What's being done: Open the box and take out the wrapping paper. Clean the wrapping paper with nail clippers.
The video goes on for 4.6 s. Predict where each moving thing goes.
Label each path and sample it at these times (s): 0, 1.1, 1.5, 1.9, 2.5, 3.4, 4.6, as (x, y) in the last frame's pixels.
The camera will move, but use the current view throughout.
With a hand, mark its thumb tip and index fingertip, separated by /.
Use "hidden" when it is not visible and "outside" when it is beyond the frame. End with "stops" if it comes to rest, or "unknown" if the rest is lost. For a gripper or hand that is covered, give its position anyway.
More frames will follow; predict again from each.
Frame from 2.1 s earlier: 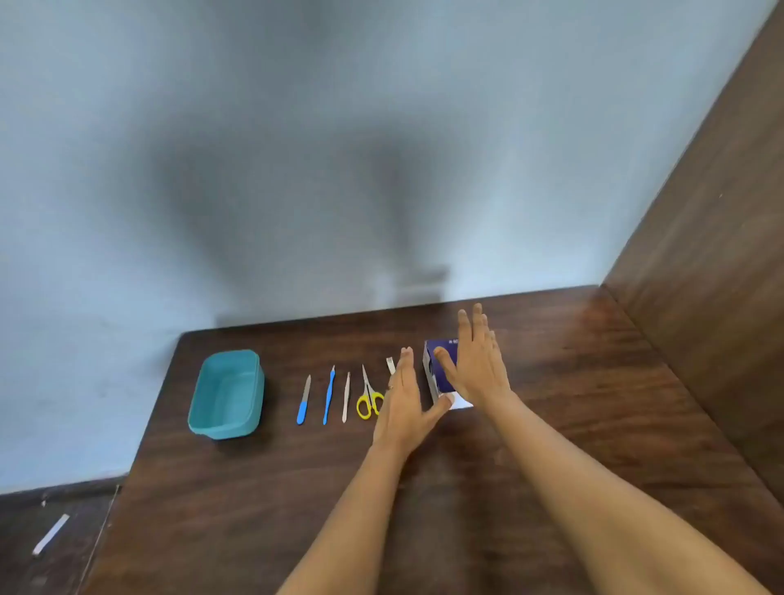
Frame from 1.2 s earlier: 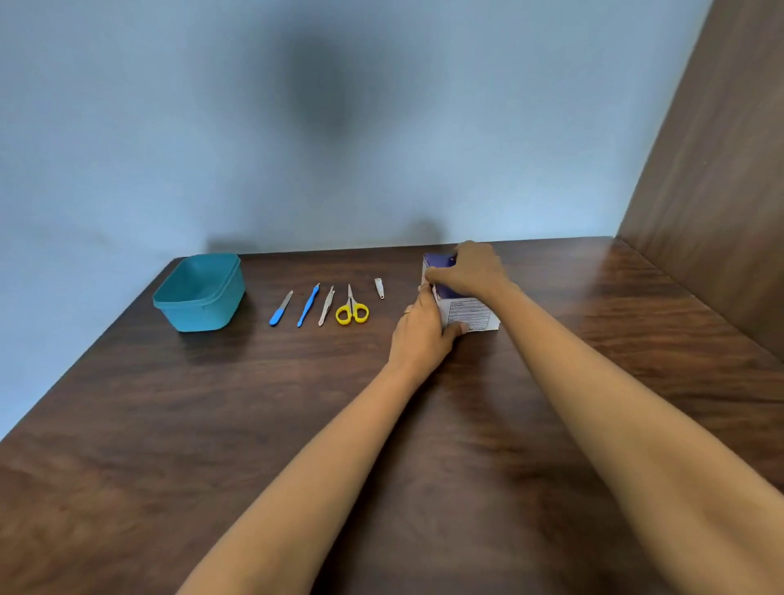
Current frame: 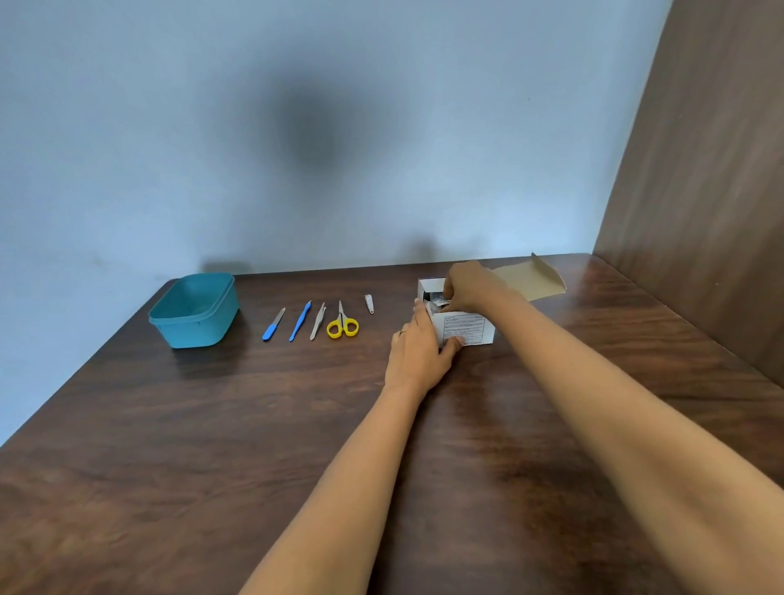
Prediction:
small printed wipe wrapper: hidden (401, 330) (391, 339) (389, 341) (387, 339) (397, 345) (410, 352)
left hand: (459, 334)/(416, 298) (397, 335)/(404, 325) (382, 337)/(383, 333) (388, 338)/(389, 335) (390, 337)/(388, 325) (395, 337)/(396, 325) (359, 297)/(356, 283)
right hand: (436, 308)/(449, 301) (410, 339)/(407, 335) (402, 341)/(403, 334) (396, 345)/(397, 333) (391, 345)/(397, 338) (400, 343)/(408, 344) (432, 320)/(443, 321)

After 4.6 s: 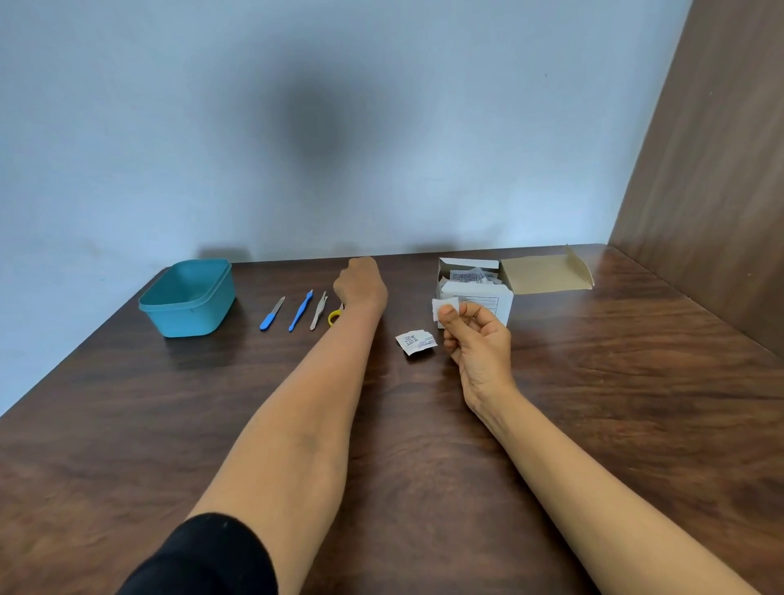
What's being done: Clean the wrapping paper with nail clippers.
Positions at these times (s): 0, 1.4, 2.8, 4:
small white wipe: (445, 308) (380, 355) (386, 336) (398, 339)
silver nail clippers: hidden (356, 346) (378, 357) (394, 349)
left hand: (362, 285)/(359, 271) (364, 342)/(369, 339) (388, 353)/(380, 367) (399, 360)/(391, 374)
right hand: (441, 308)/(452, 310) (382, 360)/(383, 349) (385, 352)/(387, 345) (384, 341)/(389, 364)

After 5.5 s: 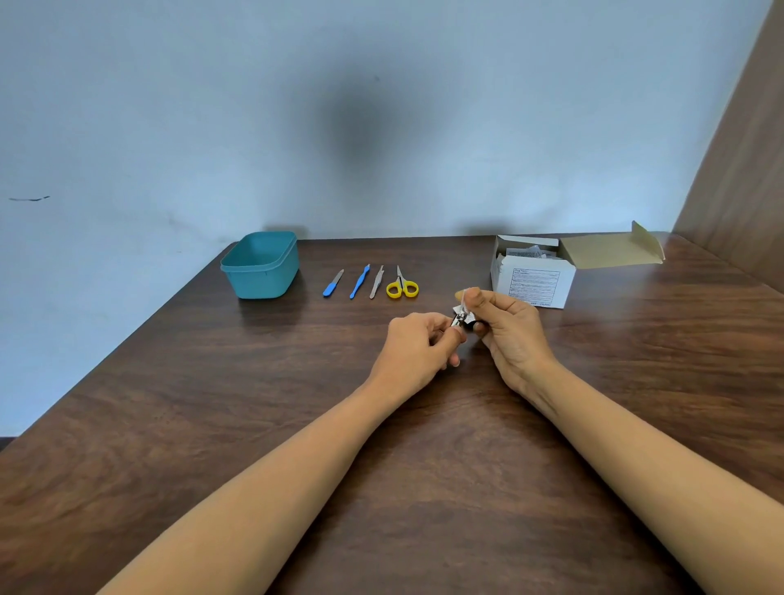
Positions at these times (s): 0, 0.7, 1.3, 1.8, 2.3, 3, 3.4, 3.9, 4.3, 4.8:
silver nail clippers: (458, 319) (455, 317) (454, 309) (457, 318) (465, 323) (478, 327) (444, 300) stops
left hand: (458, 322)/(461, 336) (457, 320)/(462, 333) (450, 325)/(457, 337) (457, 324)/(461, 335) (462, 331)/(467, 344) (472, 337)/(473, 353) (448, 309)/(459, 312) (449, 314)/(454, 314) stops
right hand: (466, 291)/(458, 300) (457, 303)/(459, 301) (442, 311)/(447, 312) (450, 300)/(456, 315) (466, 287)/(461, 301) (474, 277)/(459, 297) (470, 287)/(465, 287) (471, 304)/(472, 297) (460, 299)/(460, 296) (450, 305)/(452, 295)

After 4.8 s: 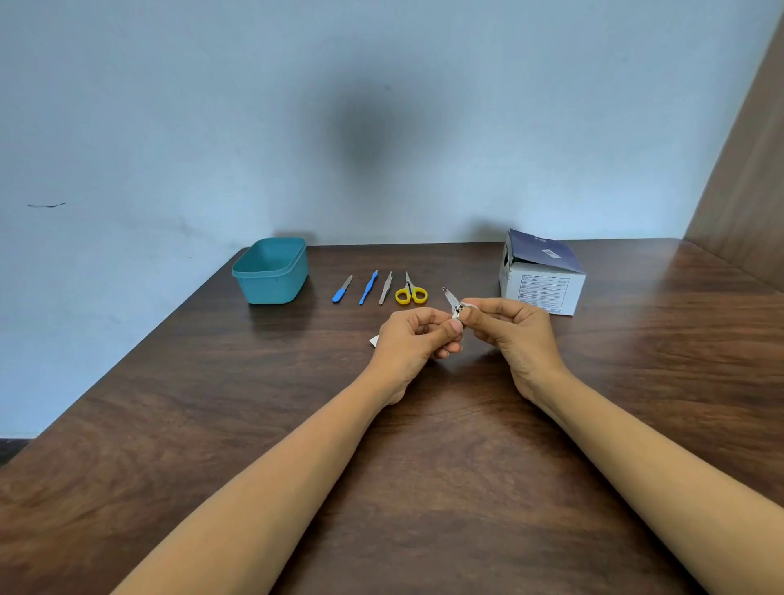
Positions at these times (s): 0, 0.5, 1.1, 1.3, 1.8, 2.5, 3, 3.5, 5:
small white wipe: (467, 307) (456, 306) (460, 307) (460, 307) (457, 307) (454, 309) (452, 311) (472, 314) (462, 325)
silver nail clippers: (456, 309) (455, 308) (454, 308) (454, 308) (455, 307) (461, 303) (460, 303) (471, 298) (444, 308)
left hand: (460, 325)/(461, 325) (460, 324)/(461, 326) (460, 325)/(460, 326) (460, 324)/(461, 326) (459, 325)/(460, 324) (464, 328)/(463, 335) (465, 327)/(464, 336) (456, 312)/(459, 322) (455, 314)/(454, 301)
right hand: (460, 311)/(462, 301) (457, 313)/(457, 299) (459, 311)/(459, 301) (459, 313)/(460, 302) (458, 312)/(458, 300) (463, 304)/(457, 303) (463, 303)/(458, 304) (474, 293)/(461, 308) (456, 315)/(467, 314)

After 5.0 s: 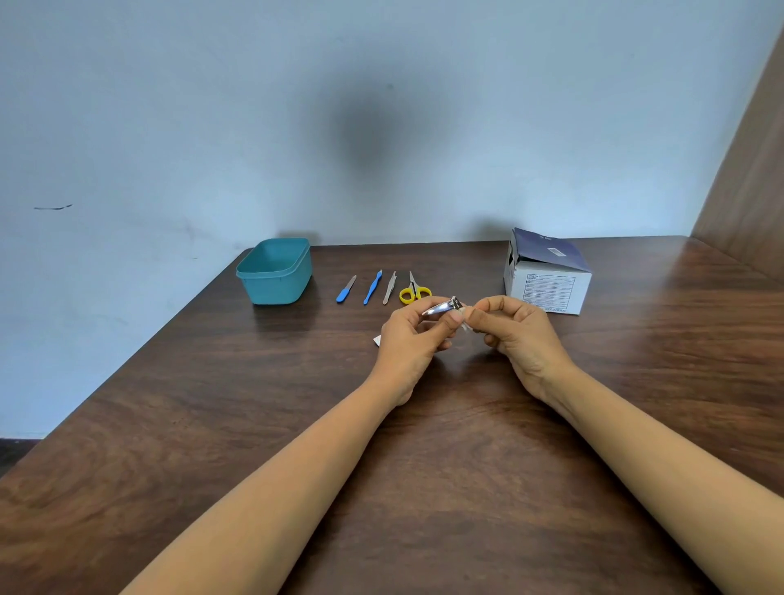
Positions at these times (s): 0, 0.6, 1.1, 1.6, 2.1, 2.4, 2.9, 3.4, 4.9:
small white wipe: (467, 324) (468, 327) (461, 330) (469, 329) (474, 328) (471, 326) (474, 330) (470, 336) (481, 311)
right hand: (461, 314)/(472, 313) (460, 314)/(473, 314) (459, 323)/(475, 319) (464, 312)/(485, 317) (470, 311)/(487, 317) (467, 310)/(484, 312) (470, 311)/(491, 313) (465, 323)/(490, 320) (483, 302)/(488, 305)

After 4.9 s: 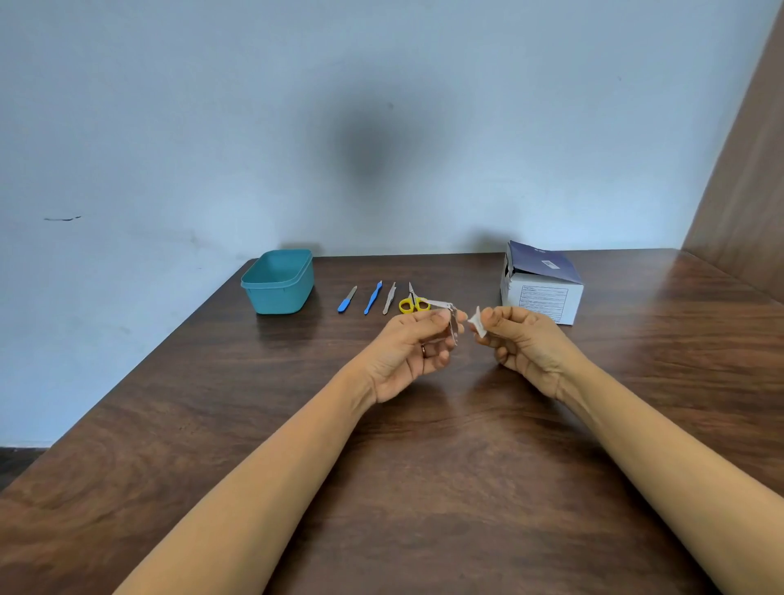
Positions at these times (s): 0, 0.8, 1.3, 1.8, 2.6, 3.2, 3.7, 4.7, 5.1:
small white wipe: (478, 321) (469, 334) (474, 331) (473, 321) (489, 300) (482, 318) (470, 322) (462, 328) (441, 302)
silver nail clippers: (451, 315) (473, 356) (473, 353) (469, 344) (478, 326) (463, 314) (453, 309) (401, 284) (343, 260)
left hand: (452, 315)/(468, 318) (474, 352)/(489, 362) (473, 347)/(489, 360) (471, 340)/(484, 351) (471, 333)/(475, 324) (456, 317)/(459, 305) (447, 311)/(452, 300) (396, 281)/(405, 273) (344, 257)/(351, 250)
right hand: (480, 313)/(484, 316) (474, 336)/(474, 330) (470, 342)/(499, 316) (470, 329)/(507, 307) (480, 301)/(507, 299) (472, 310)/(492, 309) (461, 313)/(495, 308) (455, 324)/(490, 325) (436, 298)/(465, 303)

